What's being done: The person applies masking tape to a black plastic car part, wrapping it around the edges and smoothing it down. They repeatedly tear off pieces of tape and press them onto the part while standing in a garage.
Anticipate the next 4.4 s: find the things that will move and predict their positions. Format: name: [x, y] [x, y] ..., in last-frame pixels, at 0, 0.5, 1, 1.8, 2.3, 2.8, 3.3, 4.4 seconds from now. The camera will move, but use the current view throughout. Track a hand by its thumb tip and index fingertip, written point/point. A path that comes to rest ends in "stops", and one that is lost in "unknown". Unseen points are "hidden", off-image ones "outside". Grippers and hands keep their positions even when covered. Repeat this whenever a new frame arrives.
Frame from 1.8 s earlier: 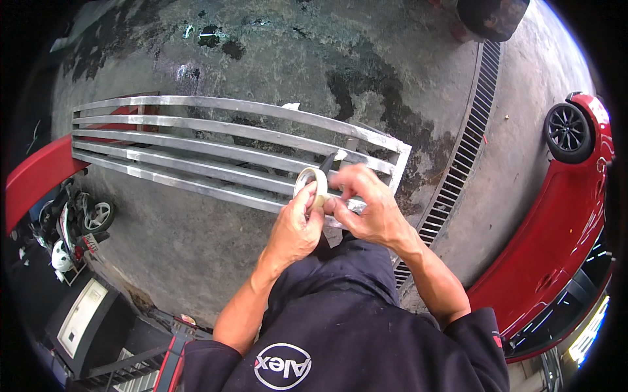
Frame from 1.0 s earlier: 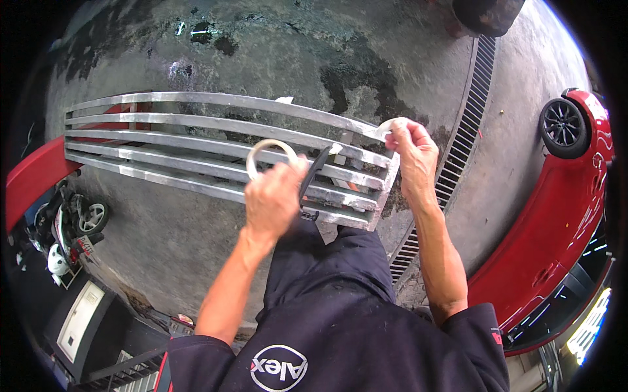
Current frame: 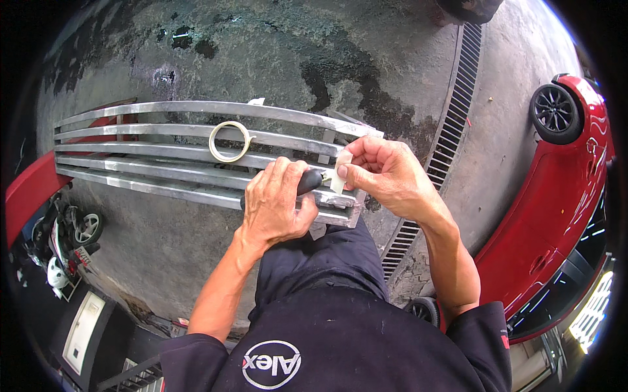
black plastic car door handle: [294, 186] [298, 184] [296, 184] [305, 179] [306, 166] [305, 162] [302, 177] [302, 177]
long strip of masking tape: [341, 171] [344, 189] [338, 188] [360, 186] [363, 169] [355, 157] [319, 144] [309, 140]
left hand: [307, 196]/[306, 165] [312, 197]/[311, 165] [312, 200]/[311, 166] [319, 187]/[317, 160] [320, 162]/[301, 149] [318, 163]/[297, 151] [317, 151]/[311, 138] [297, 140]/[293, 138]
right hand: [338, 169]/[341, 168] [342, 184]/[344, 183] [344, 180]/[345, 172] [360, 174]/[359, 167] [364, 169]/[364, 168] [354, 155]/[352, 154] [325, 148]/[322, 133] [320, 145]/[324, 137]

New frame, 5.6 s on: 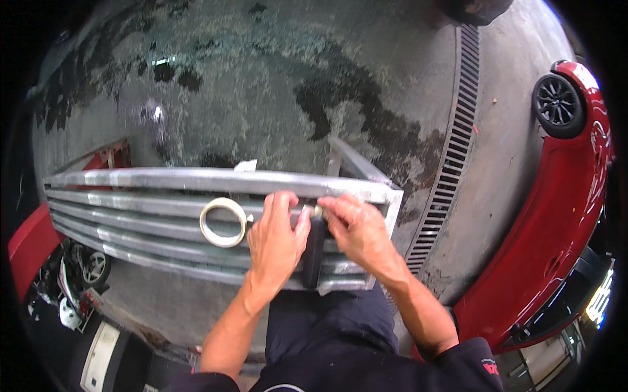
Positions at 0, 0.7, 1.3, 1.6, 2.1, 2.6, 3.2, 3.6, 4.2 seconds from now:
black plastic car door handle: [313, 251] [315, 234] [320, 231] [317, 232] [303, 248] [327, 366] outside outside outside
long strip of masking tape: [314, 211] [315, 212] [316, 211] [316, 214] [315, 218] [332, 348] outside outside outside
left hand: [306, 211]/[293, 203] [327, 233]/[310, 215] [329, 229]/[312, 213] [329, 228]/[307, 210] [315, 238]/[304, 219] [321, 361]/[313, 340] outside outside outside
right hand: [329, 214]/[324, 203] [326, 216]/[322, 203] [329, 212]/[323, 201] [331, 215]/[328, 203] [328, 285]/[324, 272] [335, 375]/[357, 350] outside outside outside

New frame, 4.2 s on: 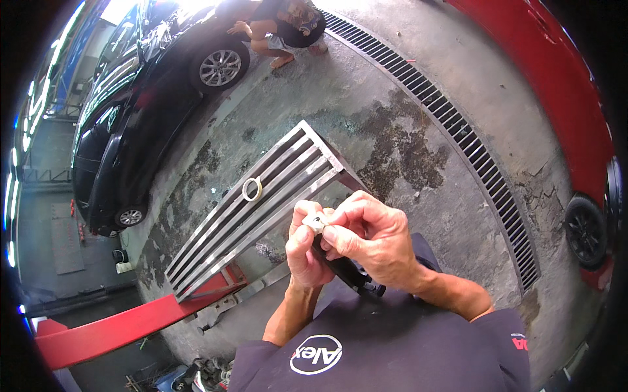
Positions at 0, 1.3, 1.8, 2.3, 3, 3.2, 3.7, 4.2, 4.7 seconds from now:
masking tape roll: [252, 189] [252, 189] [252, 189] [252, 189] [252, 189] [252, 189] [252, 189] [250, 188] [264, 176]
black plastic car door handle: [345, 269] [274, 255] [272, 250] [287, 222] [268, 190] [268, 179] [255, 173] stops
long strip of masking tape: [316, 221] [321, 232] [322, 224] [326, 198] [273, 174] [273, 164] stops
left hand: [303, 225]/[317, 217] [338, 230]/[318, 223] [343, 222]/[321, 218] [342, 216]/[318, 198] [282, 172]/[280, 178] [281, 162]/[277, 168] [280, 173]/[273, 176] [267, 192]/[259, 188] [274, 178]/[275, 178]
right hand: [326, 234]/[328, 226] [343, 222]/[326, 211] [333, 229]/[322, 212] [334, 201]/[330, 191] [300, 183]/[308, 175] [308, 187]/[316, 181] [296, 187]/[306, 181] [291, 175]/[296, 171] [266, 171]/[265, 168]

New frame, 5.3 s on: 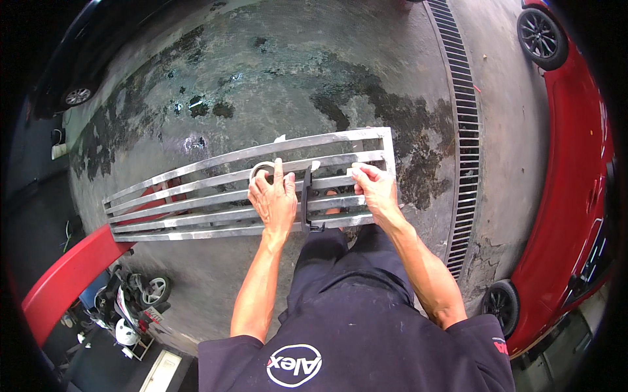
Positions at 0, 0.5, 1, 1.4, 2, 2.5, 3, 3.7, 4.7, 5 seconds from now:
black plastic car door handle: [305, 197] [311, 216] [323, 236] [324, 244] [330, 266] [338, 270] [356, 201] [326, 239] [322, 189] [321, 187]
long strip of masking tape: [315, 166] [310, 185] [322, 193] hidden hidden hidden hidden hidden [297, 222] [298, 221]
short piece of masking tape: [350, 172] [341, 187] [330, 196] [333, 193] [342, 217] [340, 190] [368, 174] [326, 170] [297, 222] [298, 221]
left hand: [292, 177]/[276, 161] [313, 192]/[311, 177] [325, 203]/[327, 181] [326, 200]/[336, 184] [326, 213]/[351, 209] [334, 200]/[340, 179] [370, 205]/[351, 164] [324, 176]/[325, 162] [300, 200]/[298, 218] [290, 199]/[270, 215]
right hand: [352, 171]/[352, 167] [348, 187]/[345, 180] [336, 205]/[330, 193] [343, 201]/[343, 183] [349, 219]/[354, 192] [347, 203]/[348, 185] [376, 173]/[368, 164] [326, 161]/[325, 160] [446, 244]/[437, 232] [425, 240]/[428, 216]

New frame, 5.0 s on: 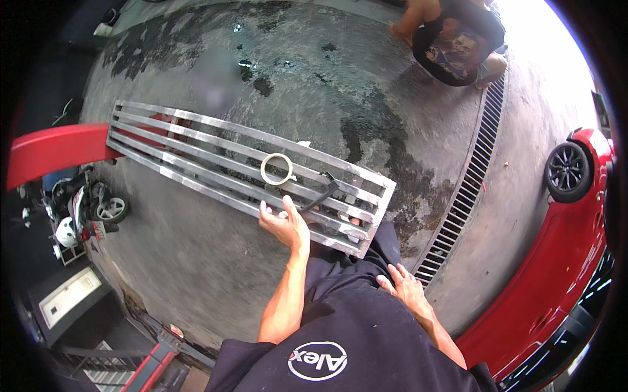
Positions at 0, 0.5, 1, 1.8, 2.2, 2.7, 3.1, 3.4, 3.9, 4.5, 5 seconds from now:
masking tape roll: [276, 169] [263, 174] [288, 197] [466, 234] [514, 208] [575, 173] [595, 182] [602, 174] hidden hidden hidden
black plastic car door handle: [317, 201] [313, 204] [324, 197] [473, 239] [521, 220] [579, 184] [596, 192] [606, 191] hidden hidden hidden
long strip of masking tape: [283, 218] [288, 217] hidden hidden hidden hidden hidden [604, 187] hidden hidden hidden
short piece of masking tape: [283, 218] [288, 217] hidden hidden hidden hidden hidden [604, 187] hidden hidden hidden
left hand: [287, 197]/[263, 202] [275, 191]/[272, 185] [320, 215]/[314, 200] [470, 253]/[470, 247] [518, 228]/[519, 220] [578, 193]/[575, 185] [593, 198]/[595, 195] [601, 179]/[603, 169] unknown
right hand: [379, 285]/[390, 268] [325, 196]/[339, 207] [354, 307]/[349, 287] outside/[521, 384] [542, 363]/[548, 353] [585, 231]/[578, 225] [599, 189]/[597, 187] [607, 184]/[606, 186] unknown

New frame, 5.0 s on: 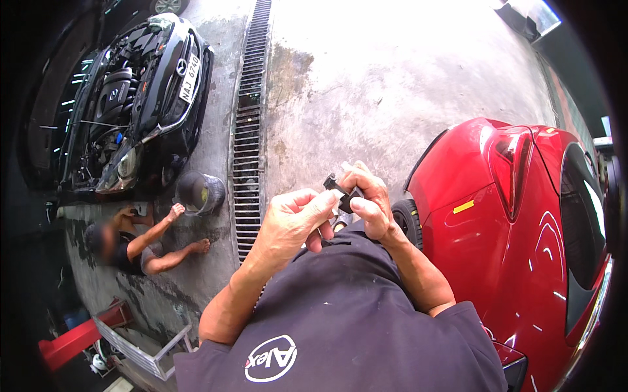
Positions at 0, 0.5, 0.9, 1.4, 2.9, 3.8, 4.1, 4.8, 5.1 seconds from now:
masking tape roll: [312, 230] hidden hidden hidden [315, 184] [294, 180] [288, 179] hidden hidden
black plastic car door handle: [343, 196] [334, 189] [333, 187] [334, 194] [339, 199] [328, 180] [329, 171] [343, 155] [343, 154]
left hand: [332, 194]/[333, 215] [327, 180]/[326, 202] [325, 179]/[326, 200] [327, 185]/[328, 206] [335, 203]/[334, 193] [326, 186]/[332, 183] [324, 174]/[331, 172] [329, 167]/[330, 144] [327, 151]/[320, 144]
right hand: [352, 208]/[343, 192] [344, 197]/[335, 184] [343, 194]/[334, 183] [343, 199]/[335, 189] [342, 186]/[338, 190] [327, 186]/[331, 178] [330, 183]/[331, 170] [343, 161]/[343, 145] [350, 150]/[346, 132]

